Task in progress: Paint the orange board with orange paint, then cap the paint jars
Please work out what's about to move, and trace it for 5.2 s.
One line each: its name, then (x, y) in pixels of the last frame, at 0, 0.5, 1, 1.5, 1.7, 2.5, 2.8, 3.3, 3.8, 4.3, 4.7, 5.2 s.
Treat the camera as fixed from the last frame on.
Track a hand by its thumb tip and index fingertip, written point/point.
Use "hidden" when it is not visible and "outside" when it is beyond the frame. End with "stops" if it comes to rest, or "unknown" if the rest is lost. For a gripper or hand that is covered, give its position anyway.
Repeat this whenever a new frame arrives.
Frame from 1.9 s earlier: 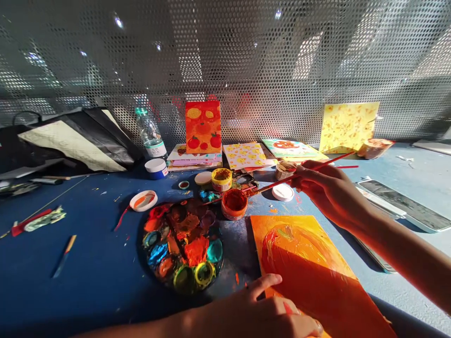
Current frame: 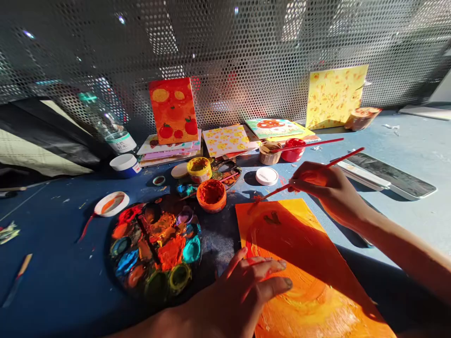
orange painted board: (300, 264) (305, 266) (304, 258) (306, 262) (301, 258) (302, 256) (304, 258) (305, 259) (307, 258) (308, 258) (309, 260) (309, 272)
orange-handled wide paintbrush: (309, 176) (311, 177) (313, 171) (310, 176) (312, 177) (320, 173) (314, 173) (310, 175) (314, 173) (317, 174) (321, 170) (239, 172)
left hand: (266, 310)/(287, 269) (259, 290)/(277, 262) outside/(275, 272) (250, 314)/(256, 245) (252, 309)/(242, 236) (273, 314)/(246, 232) (272, 315)/(248, 234) (271, 312)/(253, 236) (269, 306)/(254, 235) (269, 307)/(256, 236) (271, 309)/(258, 237) (274, 316)/(261, 241)
right hand: (286, 188)/(291, 189) (288, 187)/(292, 189) (294, 181)/(293, 179) (297, 188)/(294, 183) (295, 190)/(294, 186) (297, 185)/(297, 184) (289, 187)/(294, 188) (291, 183)/(290, 186) (292, 181)/(292, 185) (292, 186)/(293, 190) (298, 181)/(301, 186) (223, 192)/(225, 198)

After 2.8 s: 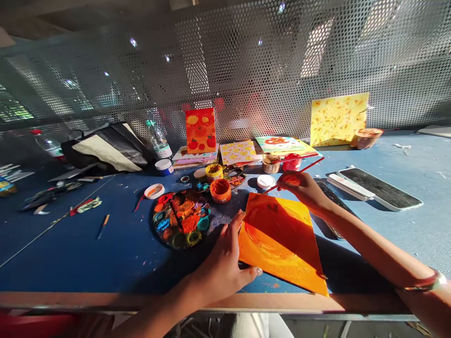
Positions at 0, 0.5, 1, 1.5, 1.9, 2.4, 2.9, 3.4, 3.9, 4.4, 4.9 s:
orange-handled wide paintbrush: (292, 177) (290, 178) (293, 177) (295, 177) (297, 175) (238, 172) (301, 162) (336, 196) (351, 195) (357, 206) (369, 215)
left hand: (252, 270)/(242, 215) (253, 269)/(245, 216) (252, 265)/(245, 214) (252, 266)/(246, 215) (253, 267)/(248, 216) (254, 271)/(250, 220) (253, 270)/(252, 219) stops
right hand: (273, 185)/(279, 188) (276, 183)/(277, 186) (277, 182)/(279, 185) (276, 184)/(279, 188) (280, 182)/(284, 186) (227, 184)/(228, 188) (270, 172)/(276, 176) (316, 198)/(324, 203) (321, 196)/(334, 205) (325, 203)/(344, 211) (331, 208)/(353, 219)

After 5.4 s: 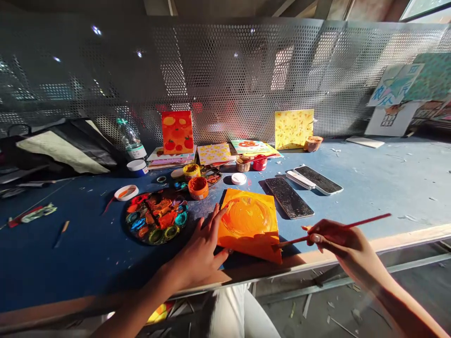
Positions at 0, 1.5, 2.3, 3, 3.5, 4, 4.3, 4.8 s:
orange-handled wide paintbrush: (331, 231) (288, 249) (276, 241) (282, 243) (276, 235) (316, 254) (303, 246) (282, 258)
left hand: (221, 248)/(225, 211) (232, 248)/(220, 205) unknown
right hand: (307, 238)/(310, 243) (250, 238)/(258, 248) (238, 239)/(247, 251) (242, 236)/(253, 251) (246, 234)/(258, 248) (295, 243)/(288, 237) (285, 237)/(281, 232) (253, 252)/(251, 254)

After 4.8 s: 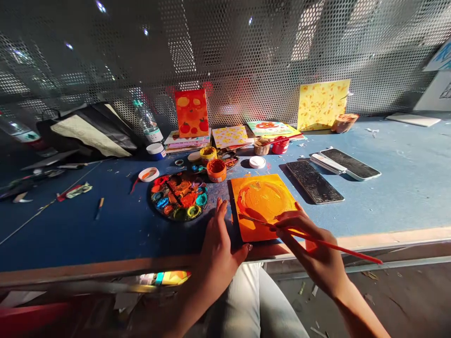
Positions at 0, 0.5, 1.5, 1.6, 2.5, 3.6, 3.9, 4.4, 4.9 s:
orange painted board: (264, 205) (265, 204) (265, 203) (266, 203) (268, 203) (267, 202) (267, 203) (267, 204) (274, 208)
orange-handled wide paintbrush: (310, 238) (305, 252) (340, 260) (349, 256) hidden (374, 214) (375, 214) (277, 165) (303, 158)
left hand: (245, 242)/(226, 203) (255, 237)/(234, 198) (254, 236)/(234, 196) (251, 236)/(234, 197) (248, 234)/(234, 197) (248, 235)/(233, 199) (248, 235)/(232, 198) (249, 236)/(236, 196) (247, 236)/(236, 197)
right hand: (278, 231)/(275, 233) (271, 235)/(267, 236) (298, 247)/(300, 254) (311, 244)/(312, 253) unknown

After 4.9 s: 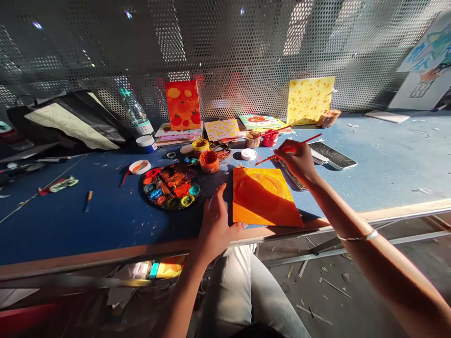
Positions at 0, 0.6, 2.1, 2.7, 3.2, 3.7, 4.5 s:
orange painted board: (263, 195) (266, 198) (216, 168) (201, 88) (226, 137) (248, 186) (250, 192)
orange-handled wide paintbrush: (289, 149) (320, 173) (278, 189) hidden hidden hidden (277, 187)
left hand: (238, 223)/(227, 187) (237, 223)/(229, 188) (164, 187)/(166, 170) (144, 86)/(149, 82) (178, 134)/(178, 122) (218, 177)/(213, 168) (233, 191)/(222, 177)
right hand: (274, 153)/(276, 157) (309, 168)/(311, 175) (261, 179)/(266, 173) (241, 101)/(240, 93) (253, 134)/(251, 127) unknown

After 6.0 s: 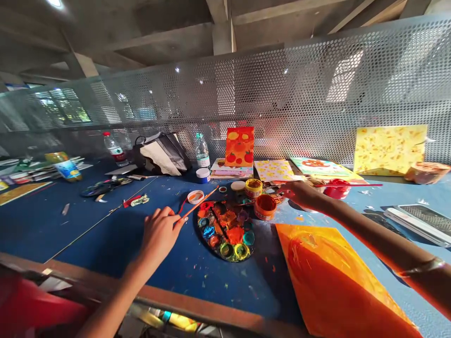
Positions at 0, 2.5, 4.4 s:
orange-handled wide paintbrush: (196, 206) (197, 216) (196, 217)
thin red paintbrush: (276, 193) hidden (257, 187)
left hand: (184, 217)/(181, 225) (229, 203)/(239, 203) (227, 198)/(238, 204)

